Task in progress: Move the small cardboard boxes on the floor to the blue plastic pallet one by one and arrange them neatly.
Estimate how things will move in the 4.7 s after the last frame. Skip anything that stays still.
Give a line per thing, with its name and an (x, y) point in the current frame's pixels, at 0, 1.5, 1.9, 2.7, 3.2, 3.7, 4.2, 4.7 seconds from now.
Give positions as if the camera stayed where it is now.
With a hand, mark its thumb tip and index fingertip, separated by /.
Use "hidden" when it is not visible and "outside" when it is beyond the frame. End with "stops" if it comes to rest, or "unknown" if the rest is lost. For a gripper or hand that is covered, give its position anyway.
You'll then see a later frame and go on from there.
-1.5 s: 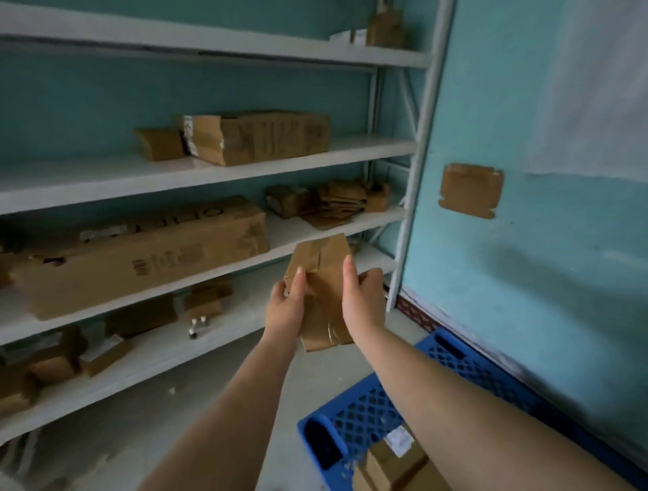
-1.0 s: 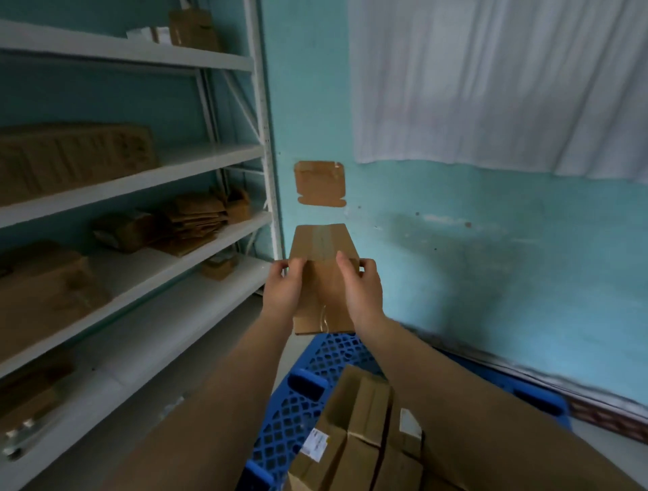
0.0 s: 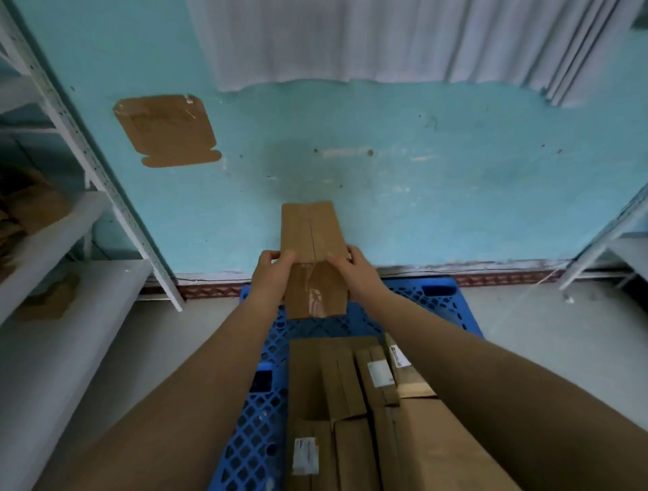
small taped cardboard box: (313, 258) (309, 385) (322, 396) stops
left hand: (292, 251)/(287, 254) (308, 406)/(294, 389) (254, 380)/(231, 368) unknown
right hand: (324, 250)/(336, 245) (313, 412)/(328, 389) (261, 380)/(276, 344) unknown

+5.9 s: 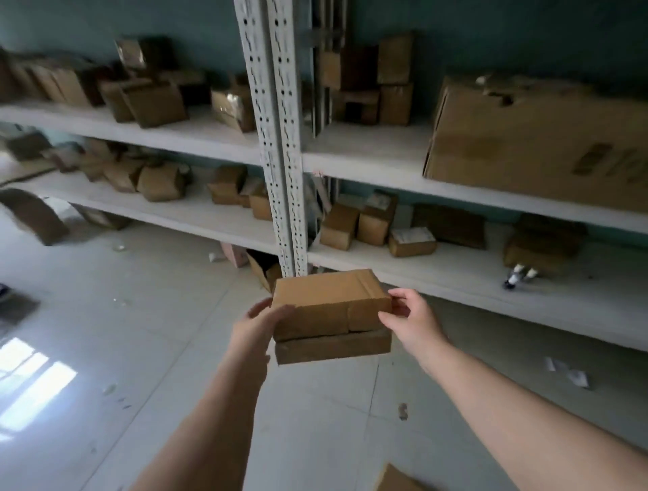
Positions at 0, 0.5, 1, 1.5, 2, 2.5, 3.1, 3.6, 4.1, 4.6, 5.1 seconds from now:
small cardboard box with creased taped flaps: (331, 315) outside hidden hidden hidden hidden hidden hidden hidden hidden hidden

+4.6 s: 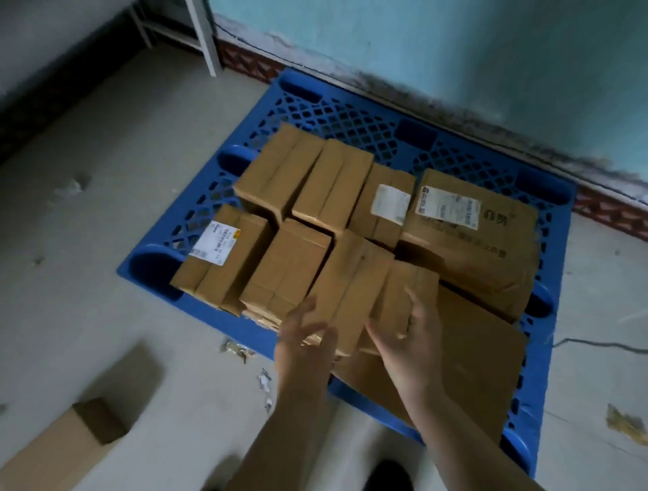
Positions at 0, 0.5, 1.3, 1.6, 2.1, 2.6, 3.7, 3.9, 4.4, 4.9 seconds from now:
small cardboard box with side label: (61, 448) (61, 448) (61, 448) (70, 449) (26, 460) hidden hidden hidden hidden hidden
left hand: (331, 324)/(319, 293) outside outside outside outside unknown
right hand: (361, 317)/(398, 287) outside outside/(43, 427) (52, 471)/(77, 407) outside/(21, 438) unknown

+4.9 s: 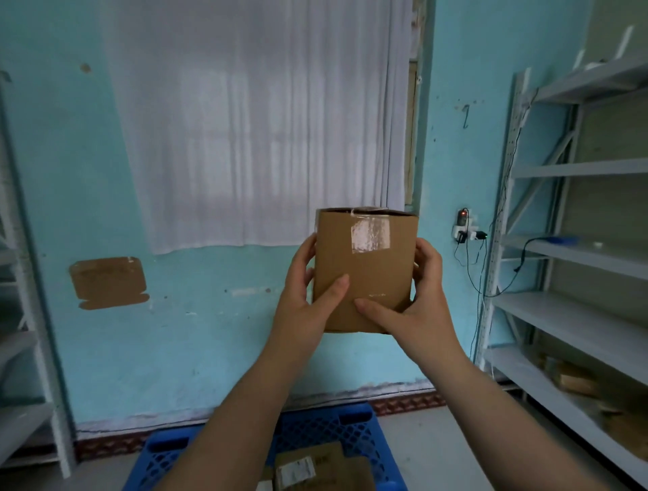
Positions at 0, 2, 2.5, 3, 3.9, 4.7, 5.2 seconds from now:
small cardboard box with side label: (364, 270) (347, 476) outside outside stops
left hand: (347, 274)/(323, 233) outside/(334, 483) unknown
right hand: (352, 304)/(398, 238) outside/(360, 467) unknown

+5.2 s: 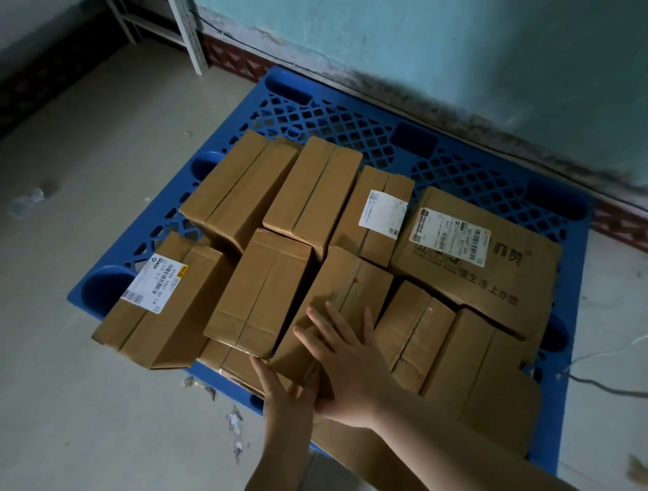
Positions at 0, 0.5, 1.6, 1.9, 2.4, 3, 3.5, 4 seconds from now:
small taped cardboard box: (239, 188) (239, 188) (239, 188) (254, 168) (274, 172) (267, 171) stops
small cardboard box with white and yellow label: (162, 301) (162, 301) (162, 301) (162, 301) (162, 301) (214, 272) (224, 264) (224, 264)
left hand: (316, 368)/(259, 343) (196, 343)/(148, 328) (215, 221)/(178, 178) (252, 201)/(214, 167) (266, 212)/(235, 166) (217, 287)/(191, 250) (271, 263)/(235, 220) (469, 329)/(473, 275)
right hand: (297, 392)/(290, 319) (241, 349)/(246, 284) (249, 239)/(269, 186) (266, 226)/(284, 180) (275, 227)/(295, 184) (269, 328)/(302, 271) (342, 273)/(371, 237) (478, 255)/(524, 229)

